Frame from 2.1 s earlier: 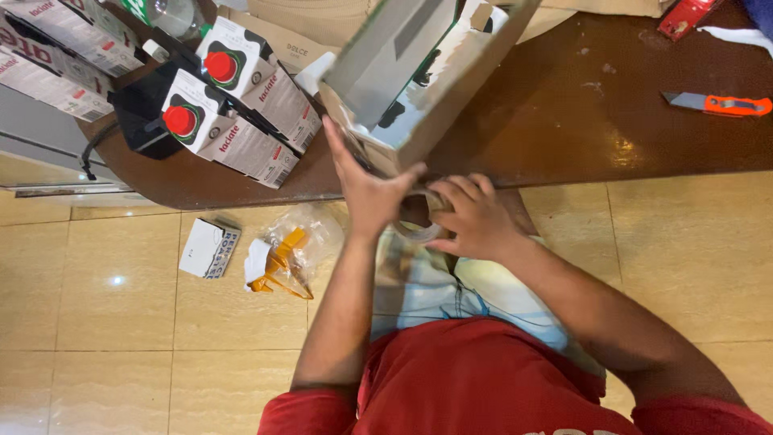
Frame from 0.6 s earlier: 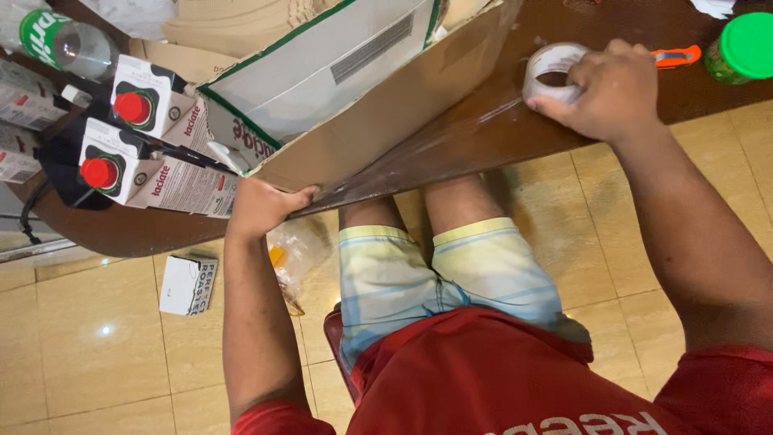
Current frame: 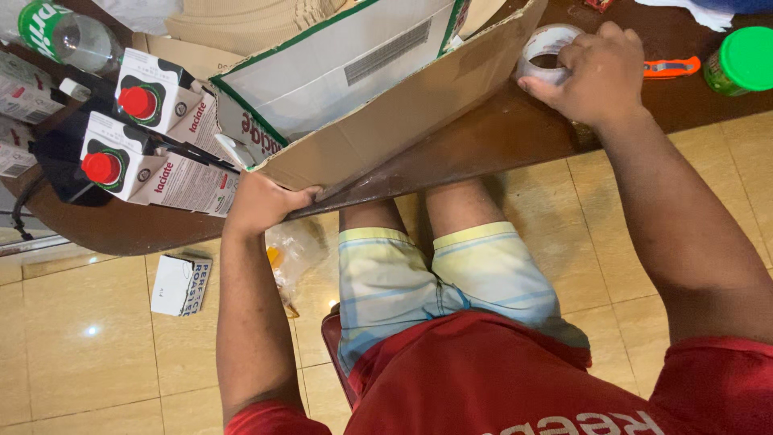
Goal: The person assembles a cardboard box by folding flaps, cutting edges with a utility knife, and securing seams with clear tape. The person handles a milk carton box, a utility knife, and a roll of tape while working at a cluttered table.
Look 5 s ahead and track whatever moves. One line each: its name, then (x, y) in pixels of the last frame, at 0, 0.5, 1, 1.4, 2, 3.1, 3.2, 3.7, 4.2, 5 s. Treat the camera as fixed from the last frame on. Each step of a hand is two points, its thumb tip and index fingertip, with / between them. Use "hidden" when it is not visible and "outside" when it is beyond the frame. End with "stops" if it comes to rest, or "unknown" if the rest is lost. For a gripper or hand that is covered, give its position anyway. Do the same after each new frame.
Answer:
brown cardboard box: (374, 103) (367, 97) (376, 90) (386, 91) (425, 72) (454, 61) (457, 58) (435, 70) (450, 33) (370, 71)
roll of clear tape: (550, 57) (538, 64) (541, 78) (550, 124) (557, 131) (574, 136) (575, 128) (550, 133) outside outside
curved cardboard sleeve strip: hidden hidden (531, 79) (531, 79) (531, 79) (531, 79) (531, 79) (531, 79) (510, 146) (632, 16)
left hand: (313, 193)/(310, 166) (297, 176)/(276, 115) (271, 141)/(296, 128) (283, 129)/(268, 104) (508, 150)/(538, 105) (498, 163)/(559, 148) (504, 166)/(561, 150) (510, 157)/(520, 128) (436, 45)/(440, 0) (300, 69)/(245, 17)
right hand: (532, 90)/(568, 68) (533, 82)/(557, 63) (536, 102)/(541, 47) (564, 135)/(571, 92) (567, 147)/(590, 99) (601, 147)/(635, 98) (603, 140)/(633, 88) (590, 128)/(582, 85) (581, 109)/(561, 84) (383, 140)/outside

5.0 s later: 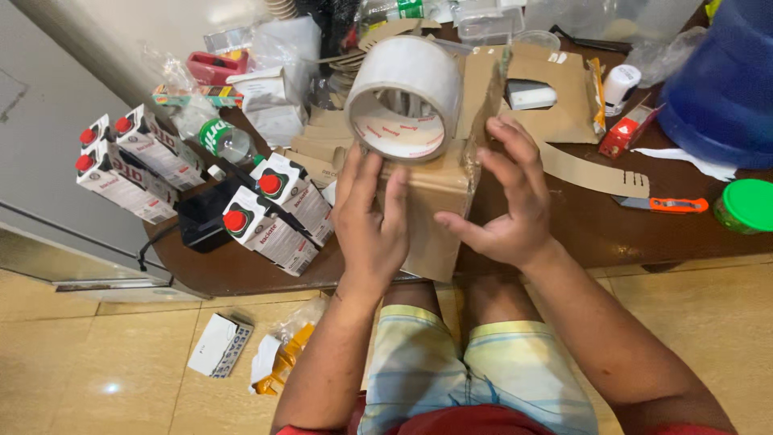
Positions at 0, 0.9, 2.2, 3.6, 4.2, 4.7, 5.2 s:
brown cardboard box: (437, 175) (397, 199) (395, 157) (393, 146) (391, 140) (393, 138) (403, 137)
roll of clear tape: (405, 99) (425, 131) (443, 126) (551, 119) (557, 94) (557, 83) (582, 103)
left hand: (401, 171)/(381, 147) (413, 193)/(373, 168) (456, 205)/(376, 155) (440, 188)/(371, 161) (443, 191)/(429, 165) (447, 192)/(419, 166) (451, 192)/(415, 167)
right hand: (438, 213)/(479, 148) (432, 200)/(477, 104) (456, 183)/(442, 122) (569, 136)/(562, 112) (568, 108)/(582, 87) (558, 96)/(571, 70) (580, 116)/(575, 96)

